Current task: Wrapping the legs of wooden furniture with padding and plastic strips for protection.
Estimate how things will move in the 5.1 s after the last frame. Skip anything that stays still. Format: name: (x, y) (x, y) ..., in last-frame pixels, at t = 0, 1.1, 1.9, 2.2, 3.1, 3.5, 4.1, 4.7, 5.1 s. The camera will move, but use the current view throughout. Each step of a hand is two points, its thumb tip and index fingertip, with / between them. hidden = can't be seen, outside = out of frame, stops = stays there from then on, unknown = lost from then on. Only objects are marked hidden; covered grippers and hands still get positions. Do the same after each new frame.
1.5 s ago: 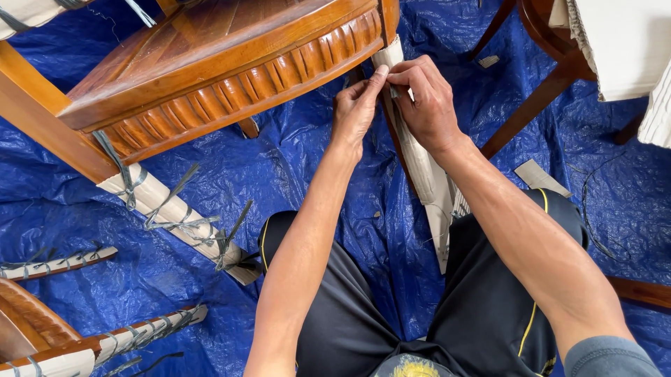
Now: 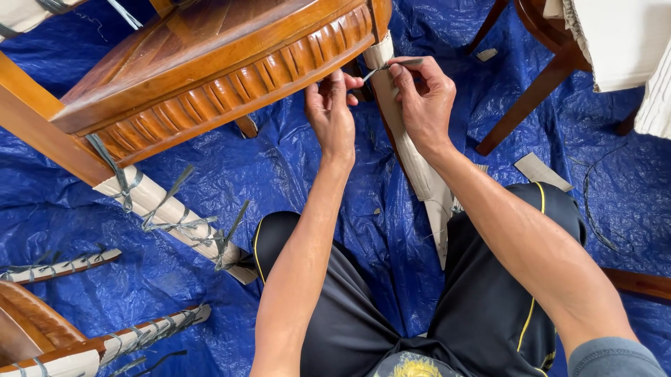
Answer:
left hand: (333, 72)/(339, 68) (355, 69)/(362, 66) (380, 71)/(381, 59) (379, 72)/(382, 59) (375, 73)/(377, 62) (382, 65)/(381, 60) (376, 63)/(372, 63) (374, 66)/(378, 56) (381, 69)/(378, 68)
right hand: (394, 65)/(391, 65) (399, 60)/(395, 64) (393, 78)/(389, 68) (390, 69)/(388, 63) (381, 63)/(380, 58) (393, 55)/(397, 53) (380, 72)/(383, 67) (386, 70)/(389, 63) (386, 64)/(390, 62)

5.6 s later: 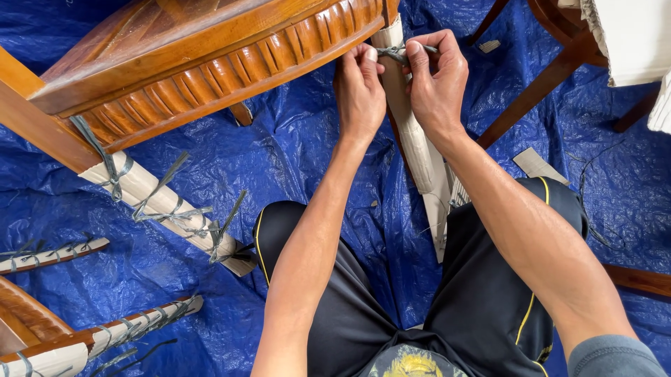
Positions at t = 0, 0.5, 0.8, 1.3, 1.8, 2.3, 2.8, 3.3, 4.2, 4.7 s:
grey plastic strip: (392, 52) (399, 59) (417, 69) stops
grey plastic strip: hidden hidden hidden hidden hidden hidden hidden hidden (444, 134) (424, 118)
bundle of grey plastic strips: hidden (462, 213) (462, 213) (462, 213) (491, 209) (604, 201) (568, 191) (536, 186) (513, 185) (499, 182)
left hand: (375, 52)/(375, 53) (362, 51)/(365, 46) (365, 59)/(359, 47) (375, 84)/(361, 64) (384, 99)/(379, 84) (442, 134)/(442, 123) (451, 135)/(445, 127) (433, 119)/(436, 115) (443, 130)/(444, 130) (388, 91)/(394, 92)
right hand: (411, 41)/(413, 49) (432, 38)/(433, 42) (462, 57)/(459, 55) (486, 202)/(490, 189) (486, 215)/(492, 209) (502, 190)/(501, 183) (482, 198)/(481, 187) (478, 198)/(477, 187) (480, 196)/(473, 180) (482, 192)/(480, 185)

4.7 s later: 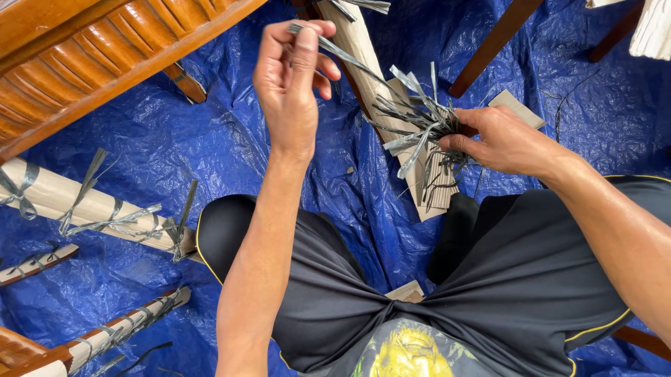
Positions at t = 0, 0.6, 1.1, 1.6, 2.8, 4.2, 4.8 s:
grey plastic strip: (359, 65) (332, 76) (394, 95) (386, 24) (316, 38) (349, 76) (343, 53)
bundle of grey plastic strips: (432, 126) (447, 139) (413, 173) stops
left hand: (309, 35)/(318, 37) (205, 25)/(225, 36) (342, 47)/(352, 63) (313, 47)/(320, 46) (285, 45)/(296, 43) (356, 72)/(349, 54) (338, 54)/(335, 48)
right hand: (443, 144)/(441, 136) (459, 146)/(464, 141) (418, 133)/(399, 107) (418, 26)/(411, 35) (391, 42)/(382, 43) (349, 74)/(337, 52) (350, 55)/(353, 47)

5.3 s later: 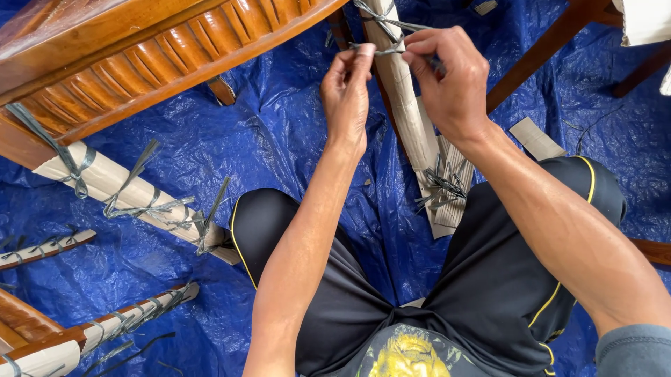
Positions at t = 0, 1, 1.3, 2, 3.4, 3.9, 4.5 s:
left hand: (375, 52)/(379, 62) (369, 61)/(374, 58) (340, 37)/(347, 34) (338, 41)/(344, 38) (411, 64)/(403, 40) (386, 62)/(388, 44) (389, 63)/(386, 53)
right hand: (398, 58)/(410, 54) (429, 38)/(434, 47) (432, 28)/(439, 38) (399, 46)/(402, 48) (394, 60)/(395, 54) (406, 46)/(401, 48) (399, 46)/(404, 42)

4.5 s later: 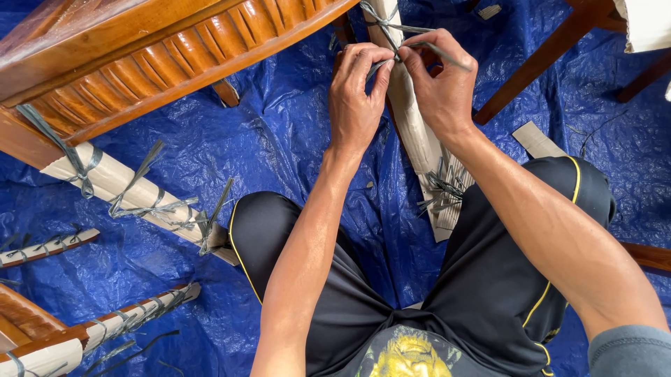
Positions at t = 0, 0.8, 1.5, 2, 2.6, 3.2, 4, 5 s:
left hand: (392, 65)/(390, 56) (357, 62)/(344, 57) (389, 70)/(384, 55) (389, 70)/(373, 42) (390, 70)/(376, 42) (374, 65)/(362, 46) (384, 69)/(376, 70) (368, 70)/(357, 71)
right hand: (402, 48)/(407, 45) (402, 57)/(406, 61) (399, 59)/(398, 64) (390, 62)/(404, 30) (383, 64)/(392, 50) (426, 30)/(425, 27) (427, 31)/(423, 38) (468, 19)/(461, 29)

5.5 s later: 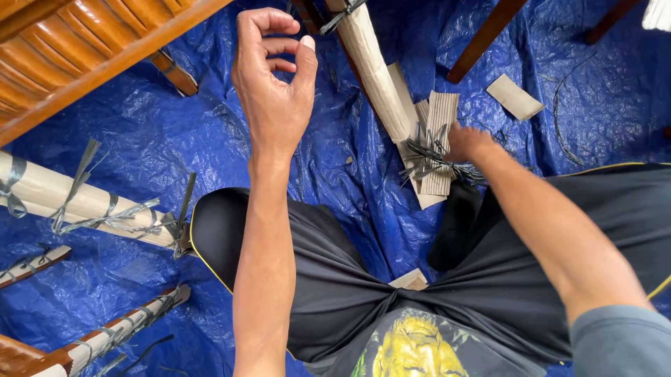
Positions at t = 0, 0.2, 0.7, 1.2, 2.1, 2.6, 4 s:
bundle of grey plastic strips: (438, 159) (463, 164) (447, 96) (426, 111) (412, 115) (409, 114) (420, 103)
left hand: (311, 40)/(291, 27) (313, 46)/(291, 30) (338, 57)/(341, 51) (378, 81)/(379, 68) (374, 78)/(378, 66) (343, 64)/(353, 57) (386, 95)/(377, 93)
right hand: (443, 160)/(458, 131) (451, 183)/(461, 152) (462, 134)/(467, 132) (432, 135)/(434, 135) (423, 141)/(432, 140) (426, 134)/(427, 136) (434, 118)/(431, 129)

